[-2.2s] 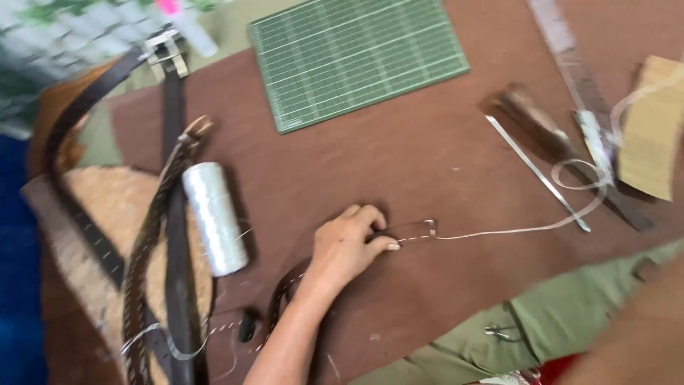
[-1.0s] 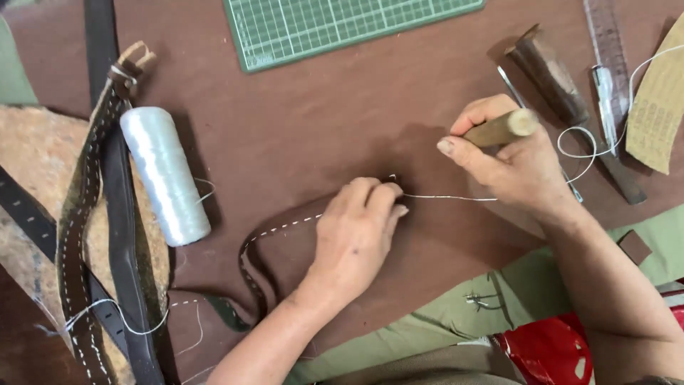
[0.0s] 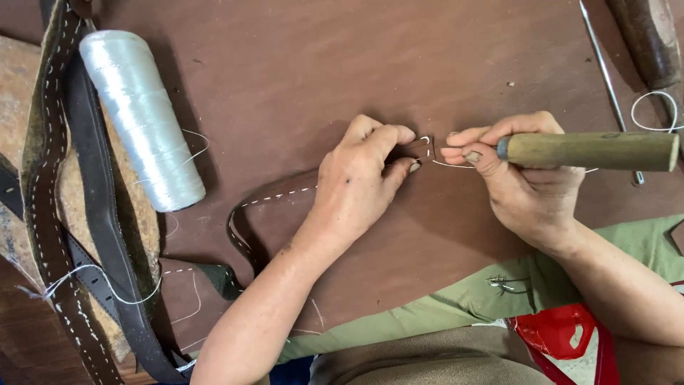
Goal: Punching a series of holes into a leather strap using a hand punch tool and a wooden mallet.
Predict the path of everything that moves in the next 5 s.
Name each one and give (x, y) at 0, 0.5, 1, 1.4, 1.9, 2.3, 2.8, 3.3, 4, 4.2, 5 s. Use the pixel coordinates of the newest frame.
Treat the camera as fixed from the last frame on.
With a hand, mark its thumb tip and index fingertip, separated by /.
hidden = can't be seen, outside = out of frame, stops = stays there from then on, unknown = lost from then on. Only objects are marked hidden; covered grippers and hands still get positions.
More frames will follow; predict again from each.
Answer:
wooden-handled awl punch: (566, 151) (537, 144) (543, 132) (437, 127) (420, 125) (437, 103) (472, 68) (550, 143) (528, 130) stops
left hand: (404, 163)/(407, 138) (402, 165)/(407, 142) (404, 166)/(405, 140) (406, 159)/(405, 150) (409, 157)/(408, 152) (406, 159)/(406, 150) (405, 159)/(408, 149) stops
right hand: (471, 148)/(491, 140) (448, 146)/(467, 138) (450, 144)/(460, 143) (471, 160)/(466, 152) (449, 163)/(455, 160) (495, 137)/(497, 122) (478, 115)/(506, 99) (452, 153)/(477, 145) (449, 139)/(462, 139) stops

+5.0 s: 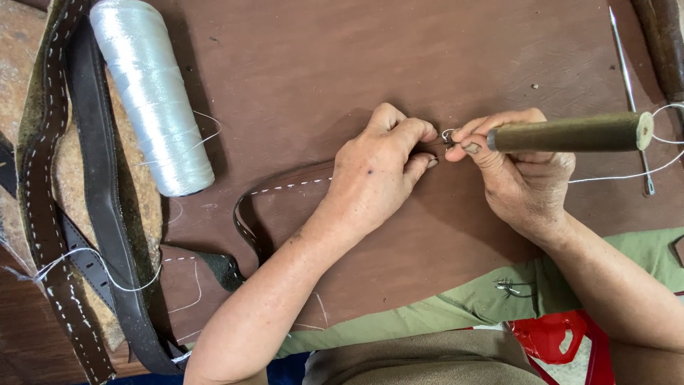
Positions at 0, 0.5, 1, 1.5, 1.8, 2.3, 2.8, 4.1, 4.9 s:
wooden-handled awl punch: (554, 135) (549, 135) (518, 149) (526, 150) (479, 154) (472, 149) (464, 150) (522, 214) (549, 232)
brown leather strap with white stitching: (283, 180) (282, 180) (283, 180) (290, 185) (290, 185) (266, 181) (267, 181) (293, 192) (272, 180)
left hand: (424, 158)/(428, 141) (426, 158)/(428, 139) (423, 159)/(431, 139) (528, 181)/(547, 135) (499, 174)/(521, 138) (404, 151)/(399, 130) (444, 174)/(440, 105) (430, 163)/(428, 155) (422, 166)/(398, 140)
right hand: (468, 137)/(486, 139) (467, 136)/(482, 138) (454, 147)/(466, 140) (470, 139)/(473, 141) (525, 177)/(507, 142) (504, 160)/(533, 158) (523, 166)/(502, 149) (514, 233)/(520, 203) (547, 251)/(581, 224)

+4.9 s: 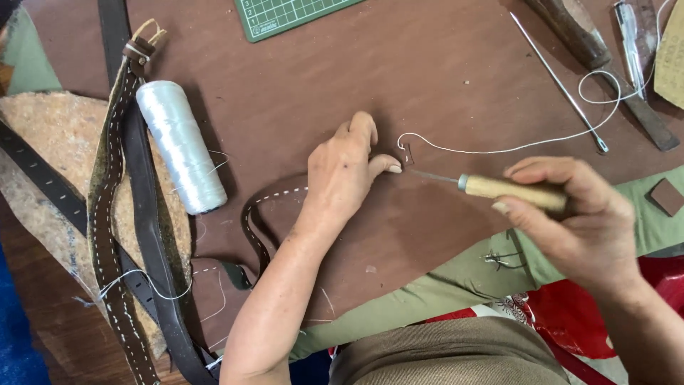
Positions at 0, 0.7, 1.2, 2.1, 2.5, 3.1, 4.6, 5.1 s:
wooden-handled awl punch: (497, 189) (466, 140) (462, 141) (442, 141) (395, 141) (390, 127) hidden (403, 128)
dark wooden-handled chisel (mallet): (591, 53) (591, 53) (591, 53) (591, 53) (591, 53) (591, 53) (416, 124) outside
left hand: (394, 163)/(367, 144) (385, 162)/(379, 149) (387, 162)/(377, 149) (387, 163)/(377, 149) (393, 167)/(383, 134) (402, 149)/(386, 101) (409, 150)/(413, 144) (414, 146)/(408, 128)
right hand: (501, 206)/(519, 176) (467, 147)/(499, 115) (463, 144)/(495, 115) (443, 149)/(454, 121) (403, 135)/(392, 143) (432, 113)/(412, 97) (462, 163)/(443, 90) (570, 15)/outside

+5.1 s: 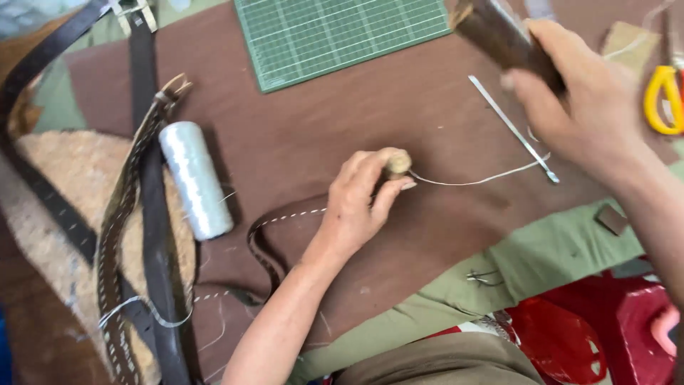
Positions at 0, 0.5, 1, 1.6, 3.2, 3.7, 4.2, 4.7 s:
wooden-handled awl punch: (397, 163) (395, 161) (401, 162) (438, 165) hidden (440, 169) (435, 172) (431, 170)
dark wooden-handled chisel (mallet): (515, 48) (541, 77) (541, 77) hidden hidden hidden hidden hidden
brown leather strap with white stitching: (284, 212) (284, 212) (271, 213) stops
left hand: (406, 177)/(401, 162) (405, 174)/(400, 159) (373, 191)/(373, 175) (368, 191)/(365, 180) stops
right hand: (516, 82)/(527, 32) (504, 107)/(502, 72) (404, 169)/(396, 146) (441, 169)/(441, 149) unknown

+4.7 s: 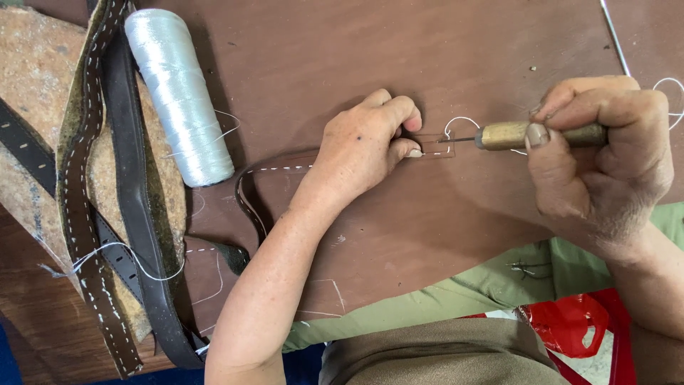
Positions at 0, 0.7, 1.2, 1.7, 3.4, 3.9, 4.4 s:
wooden-handled awl punch: (518, 135) (513, 131) (511, 126) (432, 147) (451, 124) (462, 116) hidden
brown leather strap with white stitching: (278, 161) (277, 161) (279, 161) (296, 161) stops
left hand: (408, 146)/(409, 131) (409, 147)/(409, 130) (409, 147)/(409, 130) (446, 159)/(482, 91) (478, 154)/(474, 137) (488, 151)/(488, 114) (483, 149)/(486, 140)
right hand: (543, 119)/(570, 122) (539, 116)/(564, 116) (532, 105)/(556, 104) (450, 142)/(453, 134) outside unknown

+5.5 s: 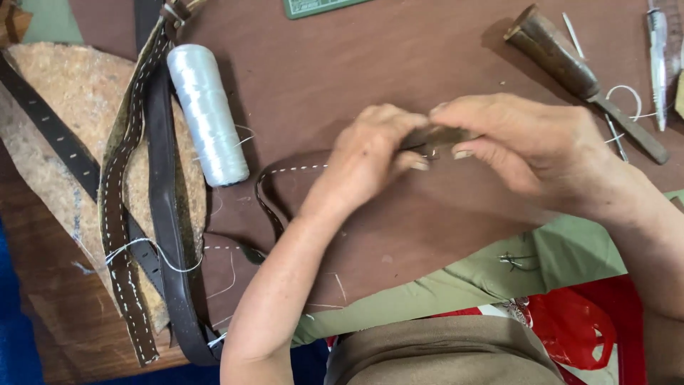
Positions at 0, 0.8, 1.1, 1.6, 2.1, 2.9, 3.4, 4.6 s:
wooden-handled awl punch: (440, 136) (464, 150) (514, 106) (504, 121) (491, 124) (485, 122) (486, 119) (467, 121)
left hand: (425, 164)/(424, 130) (398, 151)/(390, 137) (397, 151)/(391, 137) (393, 155)/(390, 138) (394, 155)/(390, 138) (390, 154)/(390, 139) (392, 154)/(391, 138) (439, 170)/(442, 108)
right hand: (462, 142)/(445, 113) (473, 164)/(448, 146) (503, 99)/(544, 77) (516, 110)/(537, 95) (495, 120)/(524, 99) (486, 117)/(515, 99) (488, 112)/(515, 96) (448, 135)/(475, 99)

